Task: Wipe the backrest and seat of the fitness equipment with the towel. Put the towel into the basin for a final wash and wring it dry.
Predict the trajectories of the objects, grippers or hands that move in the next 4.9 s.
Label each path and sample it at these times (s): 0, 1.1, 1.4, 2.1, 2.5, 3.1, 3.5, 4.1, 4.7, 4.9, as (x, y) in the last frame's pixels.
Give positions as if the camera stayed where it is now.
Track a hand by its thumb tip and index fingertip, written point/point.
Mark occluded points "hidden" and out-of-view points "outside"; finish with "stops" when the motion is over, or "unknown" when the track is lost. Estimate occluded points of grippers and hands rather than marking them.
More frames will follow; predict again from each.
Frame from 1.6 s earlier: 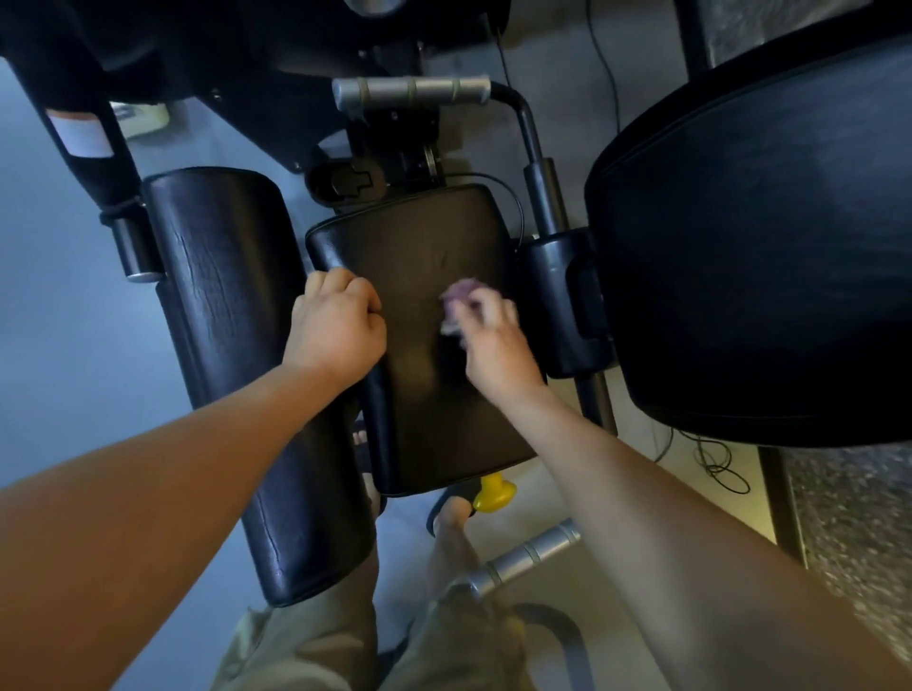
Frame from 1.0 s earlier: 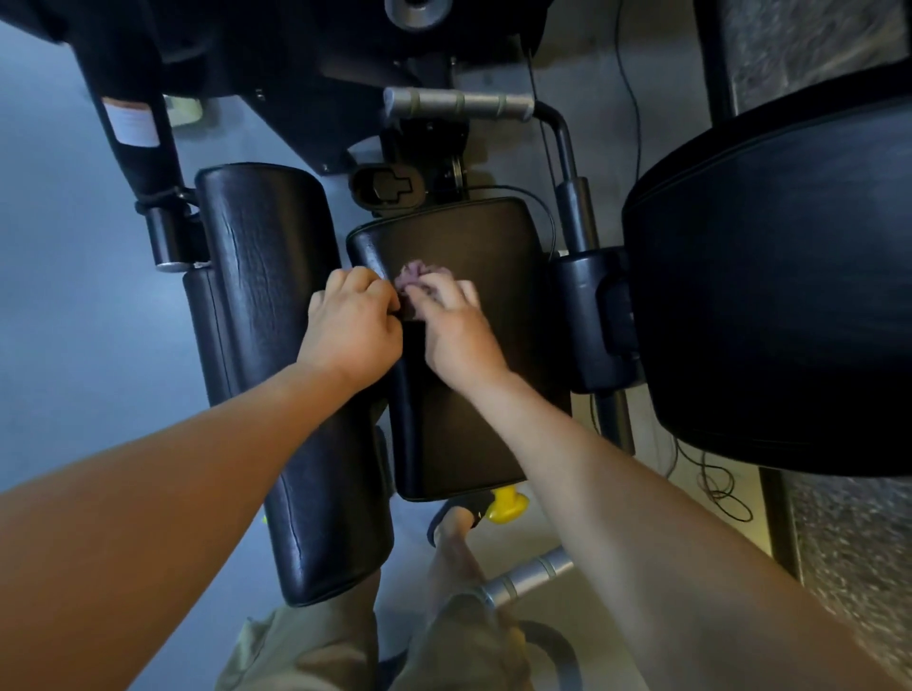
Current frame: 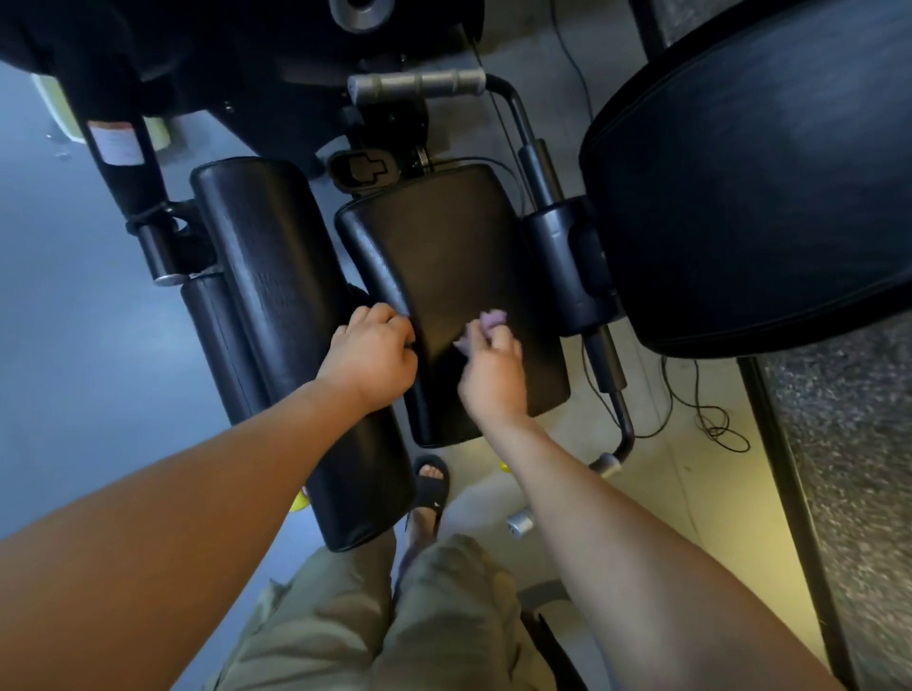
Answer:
small purple and gray towel: (486, 326) outside outside outside outside outside (99, 92) (98, 82) (89, 85) (111, 91)
left hand: (407, 347)/(412, 334) outside outside outside outside outside (84, 80)/(101, 83) (107, 88)/(117, 102) (106, 87)/(120, 96) (102, 85)/(108, 83)
right hand: (476, 361)/(474, 325) outside outside outside outside (2, 16)/(7, 15) (102, 94)/(126, 107) (96, 72)/(82, 81) (88, 68)/(86, 78) (125, 97)/(142, 112)

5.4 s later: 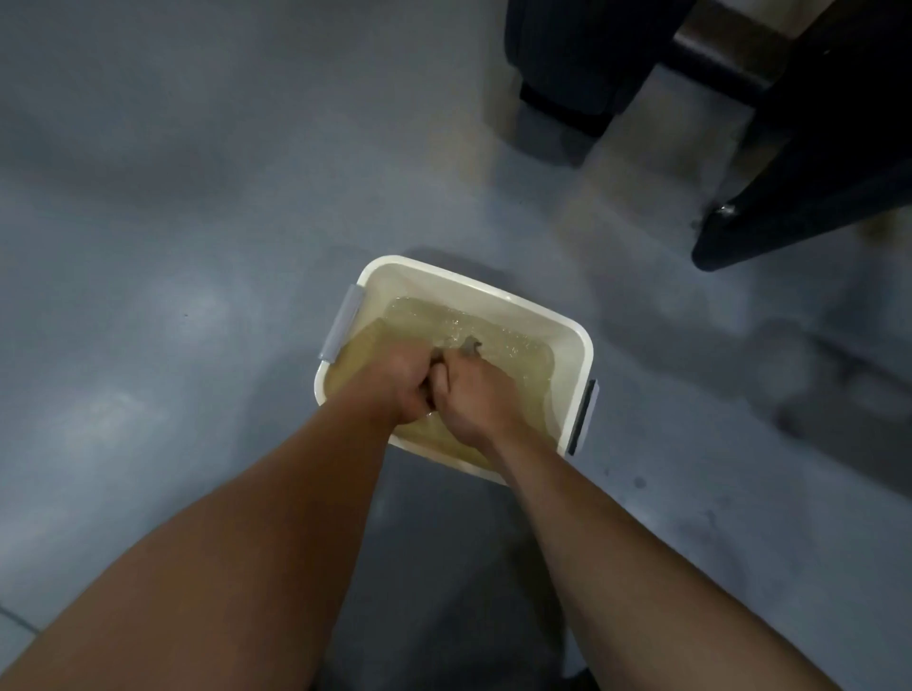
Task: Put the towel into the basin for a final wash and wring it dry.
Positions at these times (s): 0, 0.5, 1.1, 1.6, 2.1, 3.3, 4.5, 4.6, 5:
small purple and gray towel: (445, 359) (415, 390) (418, 388) (435, 381) (452, 374) (454, 374) (466, 358) (463, 361) (457, 376)
left hand: (452, 369)/(468, 366) (436, 380)/(433, 370) (429, 356)/(436, 369) (452, 369)/(468, 380) (447, 367)/(461, 365) (440, 372)/(454, 362) (460, 388)/(475, 362) (464, 373)/(467, 378) (441, 387)/(433, 392)
right hand: (440, 358)/(436, 375) (423, 365)/(427, 399) (430, 363)/(430, 395) (440, 368)/(433, 382) (493, 364)/(494, 362) (504, 360)/(480, 361) (465, 356)/(459, 344) (466, 368)/(464, 349) (459, 390)/(465, 358)

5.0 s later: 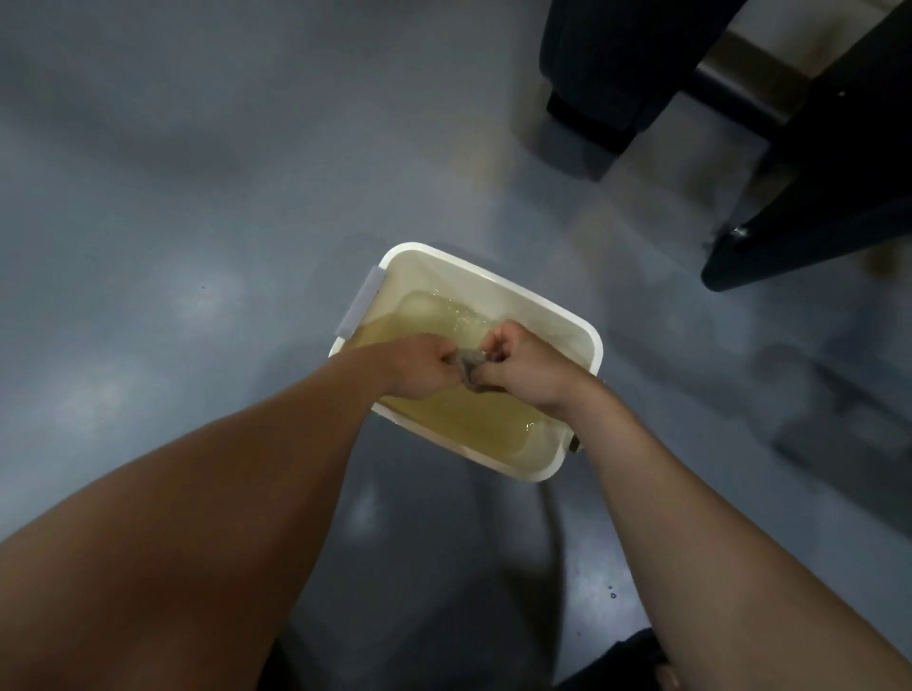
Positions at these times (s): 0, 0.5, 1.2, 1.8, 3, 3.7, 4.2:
small purple and gray towel: (469, 365) (498, 348) (463, 370) (481, 353) (475, 355) (483, 360) (493, 353)
left hand: (452, 375)/(445, 378) (468, 342)/(496, 327) (438, 399)/(430, 391) (452, 377)/(482, 344) (452, 355)/(481, 308) (467, 393)/(462, 387) (483, 362)/(488, 338)
right hand: (469, 379)/(478, 349) (508, 372)/(512, 364) (455, 369)/(472, 359) (477, 386)/(502, 376) (467, 386)/(497, 373) (510, 374)/(516, 361) (504, 364)/(516, 377)

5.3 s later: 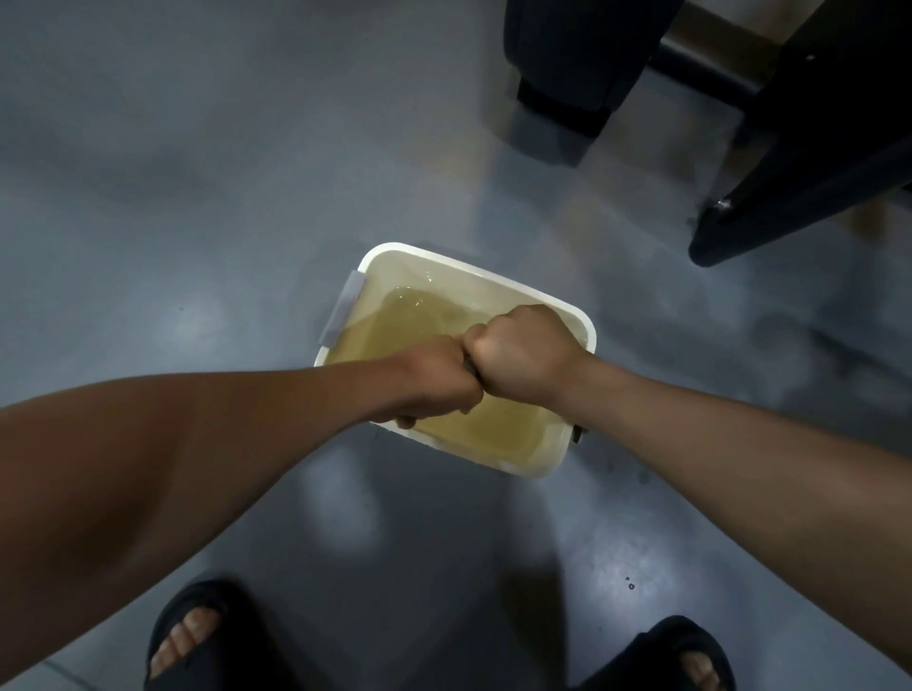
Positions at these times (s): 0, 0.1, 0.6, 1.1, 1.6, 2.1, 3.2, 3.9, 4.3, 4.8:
small purple and gray towel: (470, 365) (469, 360) (467, 339) (456, 359) (495, 317) (478, 323) (476, 263) (478, 241) (482, 229) (492, 224)
left hand: (461, 399)/(460, 392) (463, 404)/(463, 389) (472, 389)/(450, 358) (441, 371)/(448, 366) (469, 342)/(481, 308) (471, 337)/(457, 311) (471, 252)/(444, 256) (405, 184)/(427, 179) (419, 199)/(435, 174) (424, 201)/(438, 204)
right hand: (473, 353)/(479, 349) (463, 349)/(474, 343) (465, 305)/(496, 324) (463, 387)/(467, 351) (508, 307)/(499, 331) (491, 281)/(480, 299) (519, 231)/(511, 237) (530, 212)/(528, 182) (538, 221)/(529, 187) (560, 178)/(553, 181)

